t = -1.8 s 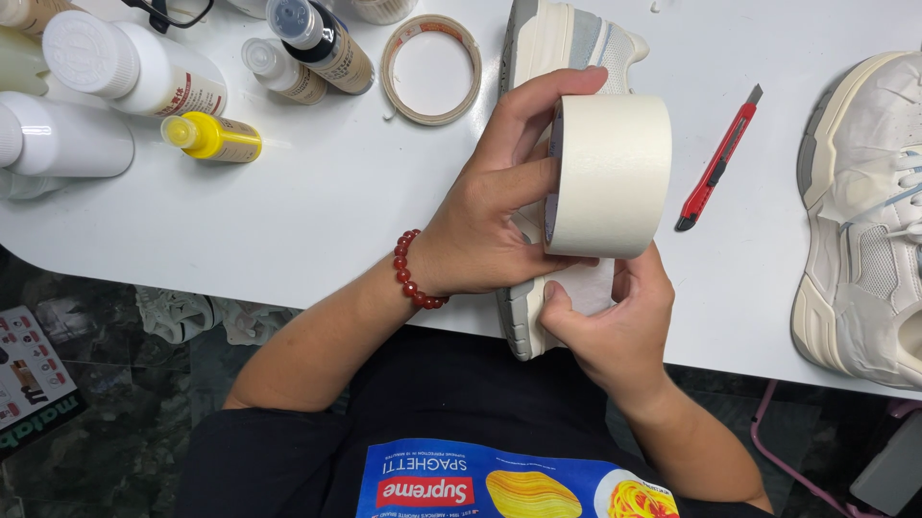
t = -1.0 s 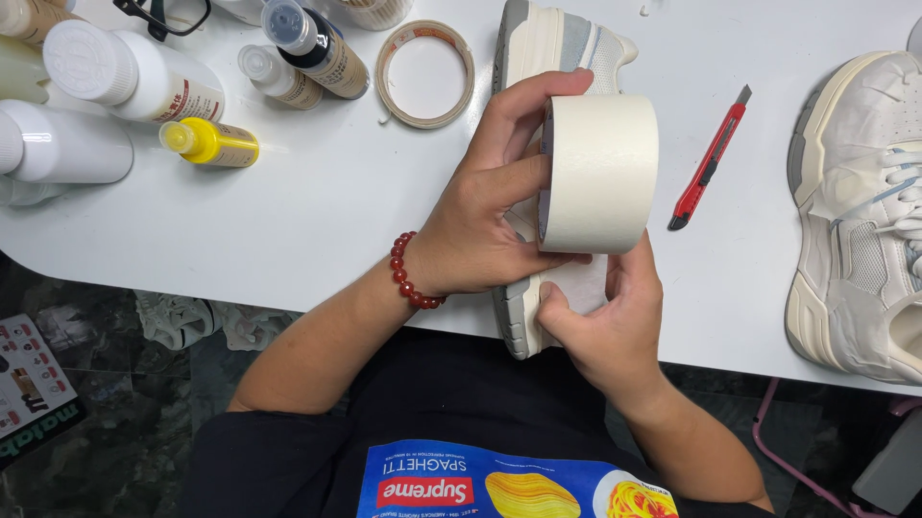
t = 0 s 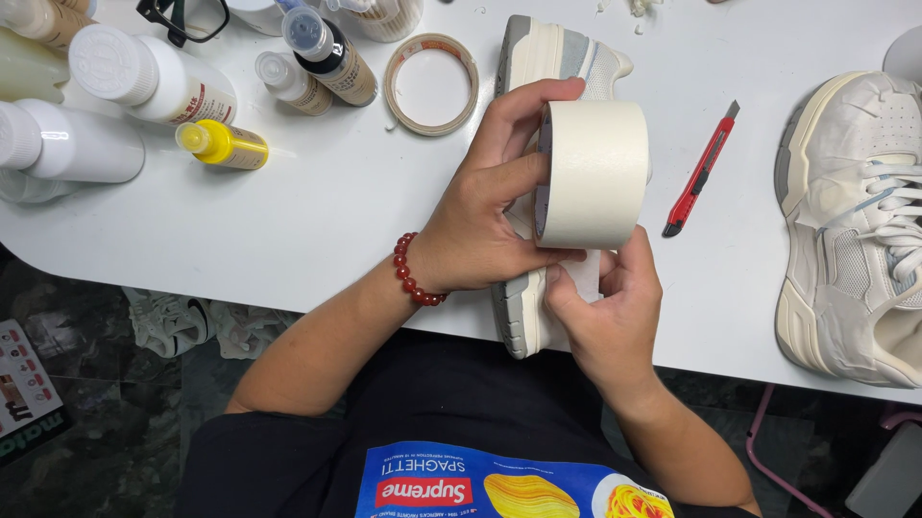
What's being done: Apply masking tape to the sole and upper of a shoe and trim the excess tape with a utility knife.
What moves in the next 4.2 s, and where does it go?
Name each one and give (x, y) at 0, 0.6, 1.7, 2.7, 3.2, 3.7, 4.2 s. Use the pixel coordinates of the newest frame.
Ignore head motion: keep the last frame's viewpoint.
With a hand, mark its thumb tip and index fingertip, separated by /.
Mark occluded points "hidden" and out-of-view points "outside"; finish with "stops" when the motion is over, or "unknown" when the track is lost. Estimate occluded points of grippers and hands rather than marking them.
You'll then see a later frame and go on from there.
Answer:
wide roll of cream masking tape: (591, 174) (594, 175) (599, 136) (590, 132) (592, 130) (583, 131) (575, 135)
left hand: (589, 260)/(601, 179) (593, 265)/(606, 184) (590, 227)/(589, 198) (581, 218)/(579, 200) (579, 212)/(570, 199) (574, 205)/(551, 197) (572, 207)/(544, 198)
right hand: (554, 270)/(580, 220) (540, 345)/(557, 288) (541, 351)/(552, 277) (538, 336)/(545, 256) (543, 316)/(551, 232) (543, 306)/(547, 222) (537, 306)/(549, 227)

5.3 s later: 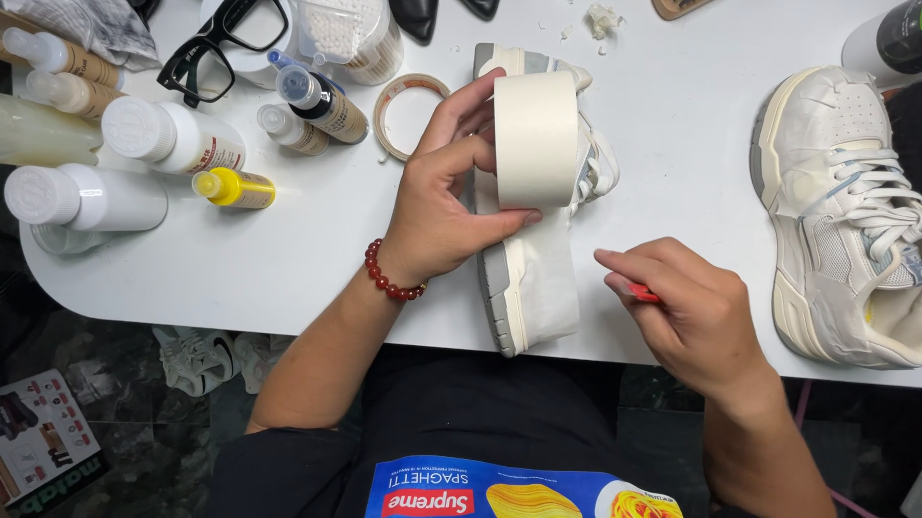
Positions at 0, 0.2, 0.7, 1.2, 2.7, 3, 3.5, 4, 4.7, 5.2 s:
wide roll of cream masking tape: (536, 140) (533, 146) (533, 148) (533, 150) (385, 153) (352, 210) (360, 215) stops
white sneaker with grey sole: (536, 206) (536, 206) (536, 206) (536, 206) (536, 206) (536, 206) (529, 197) (532, 192) (532, 180) (538, 173)
red utility knife: (644, 294) (609, 266) (555, 244) (554, 246) (648, 263) (602, 253) (582, 272) (576, 276) (558, 315) (556, 297)
left hand: (535, 216)/(518, 180) (533, 221)/(522, 167) (533, 225)/(521, 117) (534, 224)/(519, 115) (427, 206)/(360, 124) (392, 244)/(322, 201) (522, 311)/(461, 221) (520, 259)/(474, 183) (502, 273)/(466, 183) (495, 271)/(472, 184)
right hand: (613, 283)/(603, 251) (593, 296)/(582, 229) (581, 244)/(567, 228) (592, 251)/(563, 226) (619, 269)/(621, 251) (585, 262)/(580, 257) (548, 287)/(558, 267) (537, 291)/(554, 261) (521, 317)/(524, 288) (532, 324)/(524, 280)

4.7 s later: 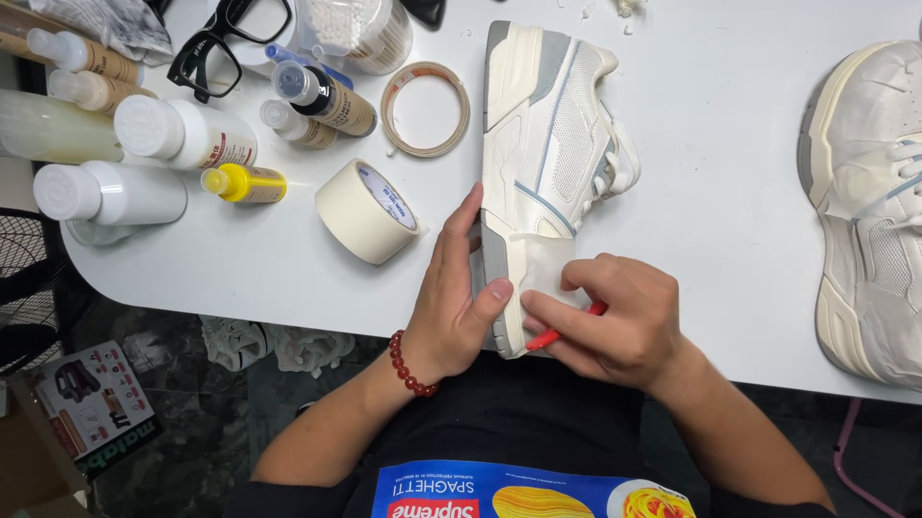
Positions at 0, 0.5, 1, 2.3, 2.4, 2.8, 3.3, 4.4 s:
white sneaker with grey sole: (545, 184) (546, 169) (564, 174) (438, 455) (435, 456) (434, 442) (421, 392) (370, 470)
red utility knife: (565, 328) (565, 310) (565, 334) (556, 333) (555, 333) (571, 348) (569, 366) (574, 441)
left hand: (506, 282)/(474, 187) (500, 280)/(481, 189) (502, 278)/(495, 187) (423, 410)/(444, 341) (414, 430)/(427, 332) (456, 434)/(409, 332) (464, 406)/(386, 318) (376, 505)/(261, 453)
right hand: (527, 328)/(529, 298) (539, 336)/(530, 290) (527, 361)/(527, 313) (535, 412)/(458, 299) (538, 398)/(461, 295) (547, 414)/(484, 285) (515, 420)/(516, 263) (496, 455)/(519, 313)

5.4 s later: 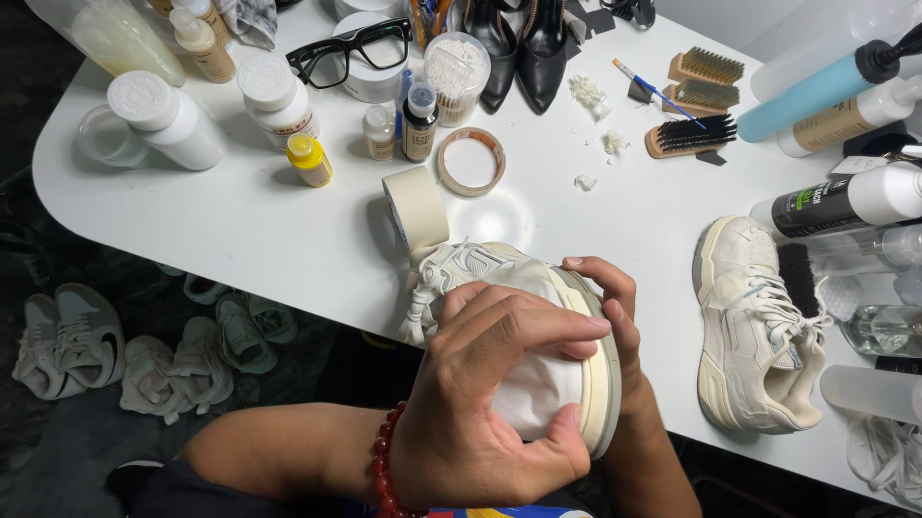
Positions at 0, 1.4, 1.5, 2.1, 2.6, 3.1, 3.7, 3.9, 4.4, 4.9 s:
white sneaker with grey sole: (521, 338) (554, 338) (559, 339) (551, 347) (558, 348) (541, 350) (542, 344) (544, 343) (568, 365) (564, 370)
red utility knife: hidden (668, 315) (649, 315) (624, 363) (655, 299) (620, 319) (603, 366) (596, 384) (635, 378) (645, 385)
left hand: (557, 411)/(583, 332) (538, 228)/(570, 215) (551, 237)/(584, 226) (537, 270)/(589, 251) (527, 244)/(582, 252) (531, 263)/(571, 239) (534, 268)/(576, 243) (530, 265)/(571, 241) (560, 296)/(601, 259) (579, 328)/(612, 274)
right hand: (531, 365)/(615, 305) (666, 318)/(651, 241) (635, 330)/(611, 244) (599, 380)/(603, 271) (630, 261)/(612, 217) (595, 291)/(590, 247) (574, 333)/(569, 300) (573, 360)/(559, 311) (610, 359)/(599, 281) (617, 365)/(606, 286)

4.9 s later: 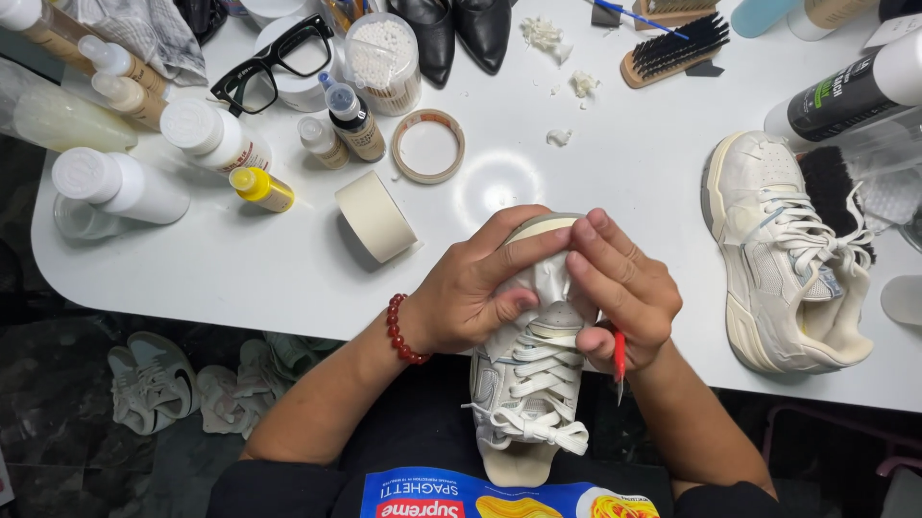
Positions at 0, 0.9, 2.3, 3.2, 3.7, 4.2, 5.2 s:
white sneaker with grey sole: (529, 351) (534, 351) (512, 340) (518, 335) (503, 340) stops
red utility knife: (619, 354) (655, 297) (631, 359) (617, 356) (601, 353) (601, 378) (595, 375)
left hand: (535, 306)/(565, 240) (501, 298)/(529, 234) (519, 354)/(535, 273) (509, 325)/(533, 263) (517, 326)/(534, 262) (508, 329)/(530, 266) (504, 324)/(526, 262)
right hand: (584, 337)/(569, 251) (582, 287)/(571, 253) (588, 329)/(563, 313) (552, 353)/(552, 318) (535, 356)/(541, 321) (525, 368)/(538, 340) (523, 381)/(535, 340)

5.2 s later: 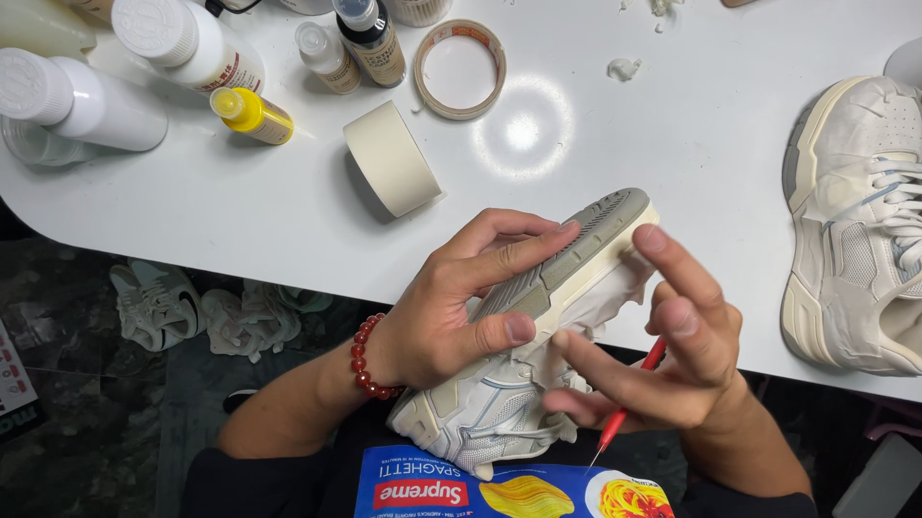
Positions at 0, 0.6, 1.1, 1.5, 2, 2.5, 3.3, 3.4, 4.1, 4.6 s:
white sneaker with grey sole: (519, 342) (519, 343) (520, 342) (522, 338) (519, 350) (509, 345) (497, 289) (507, 283) (534, 322) (549, 330)
red utility knife: (632, 391) (614, 393) (620, 383) (582, 398) (613, 386) (578, 400) (628, 319) (648, 322) (793, 402) (690, 467)
left hand: (526, 332)/(561, 240) (522, 328)/(553, 235) (520, 321)/(553, 226) (513, 311)/(548, 223) (523, 325)/(558, 232) (508, 304)/(538, 213) (444, 287)/(480, 168) (444, 309)/(453, 154) (484, 392)/(453, 194) (508, 424)/(498, 224)
right hand: (542, 383)/(561, 338) (528, 399)/(547, 341) (531, 382)/(556, 328) (501, 392)/(521, 344) (528, 372)/(566, 317) (499, 406)/(518, 339) (646, 316)/(617, 317) (662, 320)/(633, 318) (750, 438)/(781, 384) (621, 424)/(633, 406)

